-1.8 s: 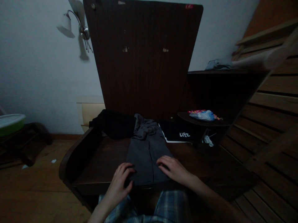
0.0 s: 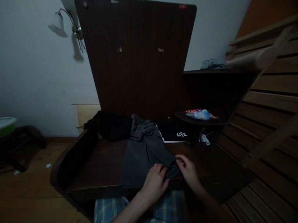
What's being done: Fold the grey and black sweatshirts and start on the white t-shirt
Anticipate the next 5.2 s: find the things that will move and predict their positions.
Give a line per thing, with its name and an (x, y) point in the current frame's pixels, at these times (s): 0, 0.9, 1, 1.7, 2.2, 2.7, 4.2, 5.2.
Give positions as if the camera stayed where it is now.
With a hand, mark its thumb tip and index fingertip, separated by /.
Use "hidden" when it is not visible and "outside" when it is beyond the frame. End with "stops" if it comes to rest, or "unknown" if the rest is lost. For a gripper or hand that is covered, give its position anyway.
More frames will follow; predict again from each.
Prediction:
left hand: (168, 181)/(169, 170) (171, 157)/(175, 159) (171, 157)/(175, 159) (163, 185)/(165, 177) (162, 183)/(162, 182) (149, 182)/(151, 167) (124, 186)/(132, 175) (117, 184)/(129, 169)
right hand: (176, 158)/(174, 159) (173, 164)/(172, 156) (173, 165)/(172, 156) (178, 169)/(181, 170) (180, 165)/(185, 162) (180, 153)/(182, 150) (155, 181)/(150, 181) (144, 164)/(143, 154)

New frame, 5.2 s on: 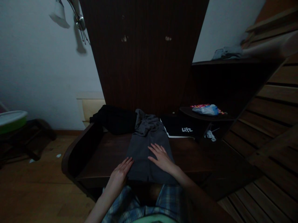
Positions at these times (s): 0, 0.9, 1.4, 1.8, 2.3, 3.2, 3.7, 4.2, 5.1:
left hand: (122, 175)/(134, 162) (131, 143)/(131, 144) (130, 142)/(130, 143) (156, 150)/(153, 152) (160, 148)/(165, 149) (159, 154)/(164, 155) (149, 189)/(152, 161) (147, 180)/(153, 168) (146, 178)/(154, 170)
right hand: (148, 158)/(148, 148) (169, 146)/(169, 148) (167, 145)/(169, 142) (173, 151)/(173, 150) (176, 150)/(175, 151) (171, 180)/(162, 173) (168, 183)/(155, 172) (163, 182)/(152, 172) (157, 140)/(155, 141)

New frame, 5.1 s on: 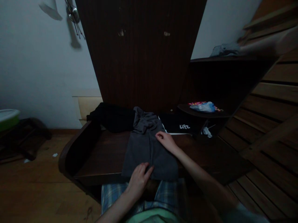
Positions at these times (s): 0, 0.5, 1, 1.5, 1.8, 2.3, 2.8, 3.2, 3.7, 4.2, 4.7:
left hand: (145, 175)/(153, 167) (148, 174)/(154, 167) (149, 177)/(153, 168) (153, 179)/(155, 173) (150, 177)/(155, 174) (154, 178)/(157, 176) (155, 178)/(158, 177) (154, 162)/(153, 152) (146, 151)/(146, 151) (140, 148)/(139, 141) (138, 165)/(136, 153)
right hand: (155, 137)/(154, 139) (151, 129)/(151, 129) (152, 127)/(151, 127) (151, 126)/(150, 126) (150, 126)/(150, 128) (143, 136)/(147, 129) (143, 136)/(144, 133) (139, 138)/(144, 137) (141, 142)/(143, 135) stops

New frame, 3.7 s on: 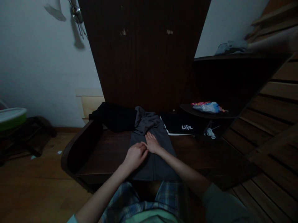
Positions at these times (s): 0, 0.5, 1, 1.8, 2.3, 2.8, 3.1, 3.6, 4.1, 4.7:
left hand: (147, 151)/(147, 150) (141, 148)/(141, 141) (139, 164)/(137, 152) (159, 187)/(156, 160) (155, 146)/(154, 144) (153, 144)/(152, 138) (151, 142)/(151, 137) (151, 143)/(151, 137) (150, 143)/(152, 137) (151, 141)/(151, 141)
right hand: (142, 142)/(145, 134) (141, 141)/(145, 134) (141, 141)/(144, 134) (140, 142)/(144, 134) (158, 129)/(151, 127) (164, 129)/(159, 129) (168, 139)/(168, 139) (170, 141)/(169, 141) (172, 139)/(171, 140) (172, 138)/(171, 139)

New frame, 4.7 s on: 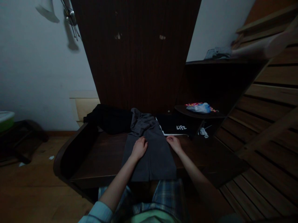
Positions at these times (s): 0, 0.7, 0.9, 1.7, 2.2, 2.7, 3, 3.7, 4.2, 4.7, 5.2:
left hand: (147, 143)/(147, 142) (149, 142)/(149, 142) (155, 150)/(152, 150) unknown
right hand: (167, 139)/(167, 139) (165, 156)/(161, 154) (163, 162)/(158, 160) (165, 178)/(159, 169) (165, 175)/(157, 175) (162, 175)/(157, 174) (172, 174)/(166, 166) (174, 169)/(177, 164) (173, 175)/(173, 172) (173, 171)/(174, 169) (179, 176)/(180, 176)

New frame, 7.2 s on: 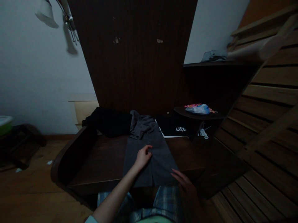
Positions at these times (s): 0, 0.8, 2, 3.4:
left hand: (149, 154)/(152, 147) (155, 145)/(153, 138) (152, 142)/(153, 131) (152, 147)/(151, 140)
right hand: (177, 183)/(170, 174) (162, 183)/(153, 175) (160, 183)/(152, 179) (151, 146)/(152, 140)

